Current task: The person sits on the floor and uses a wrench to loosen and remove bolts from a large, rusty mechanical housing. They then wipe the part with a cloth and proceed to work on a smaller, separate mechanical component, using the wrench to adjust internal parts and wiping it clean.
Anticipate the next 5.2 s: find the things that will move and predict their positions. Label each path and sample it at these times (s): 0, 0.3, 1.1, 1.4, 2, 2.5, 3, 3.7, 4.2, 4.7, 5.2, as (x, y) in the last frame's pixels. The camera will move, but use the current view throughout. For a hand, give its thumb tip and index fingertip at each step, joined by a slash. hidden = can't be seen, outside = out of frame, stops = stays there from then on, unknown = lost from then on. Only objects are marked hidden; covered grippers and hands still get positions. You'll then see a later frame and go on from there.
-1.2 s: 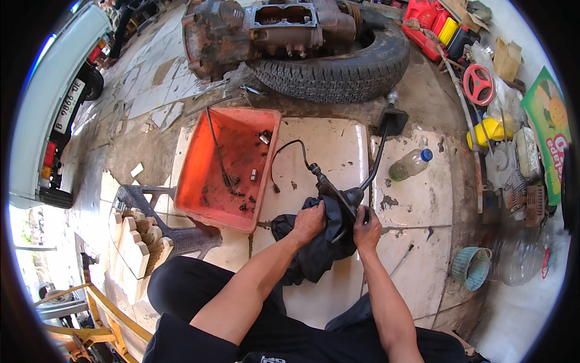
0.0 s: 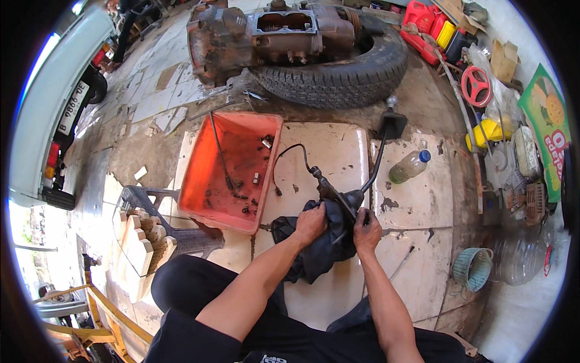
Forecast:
dark cloth rag: (317, 249) (312, 248) (296, 245) (307, 241) (315, 248) (322, 251) (301, 251) (314, 251) (314, 250) (308, 255) (320, 256)
left hand: (323, 220)/(321, 205) (321, 218)/(320, 207) (294, 222)/(286, 223) (302, 207)/(308, 210) (323, 217)/(327, 209) (316, 214)/(322, 216) (284, 212)/(293, 218) (323, 214)/(322, 211) (318, 216)/(316, 215) (311, 236)/(298, 227) (345, 232)/(336, 231)
right hand: (362, 209)/(363, 212) (360, 209)/(361, 212) (362, 206)/(363, 211) (362, 207)/(363, 210) (362, 210)/(363, 213) (365, 212)/(366, 215) (356, 207)/(357, 211) (357, 208)/(358, 213) (358, 207)/(359, 214) (356, 202)/(358, 206) (356, 200)/(356, 202)

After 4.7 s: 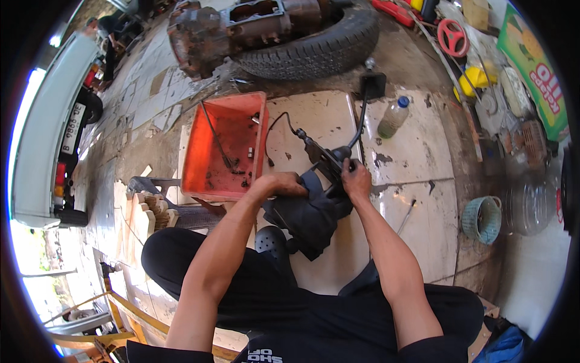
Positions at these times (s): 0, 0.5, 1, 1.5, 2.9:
dark cloth rag: (306, 216) (319, 216) (315, 226) (315, 190) (317, 188)
gear shift lever assembly with cover plate: (336, 158) (331, 155) (335, 160) (337, 125) (336, 124)
left hand: (305, 195)/(294, 191) (339, 189)/(331, 191) (338, 198)/(336, 193) (337, 158)/(335, 155) (329, 156)/(326, 156)
right hand: (346, 159)/(350, 164) (345, 156)/(348, 160) (348, 162)/(349, 167) (350, 127)/(352, 134) (349, 128)/(350, 130)

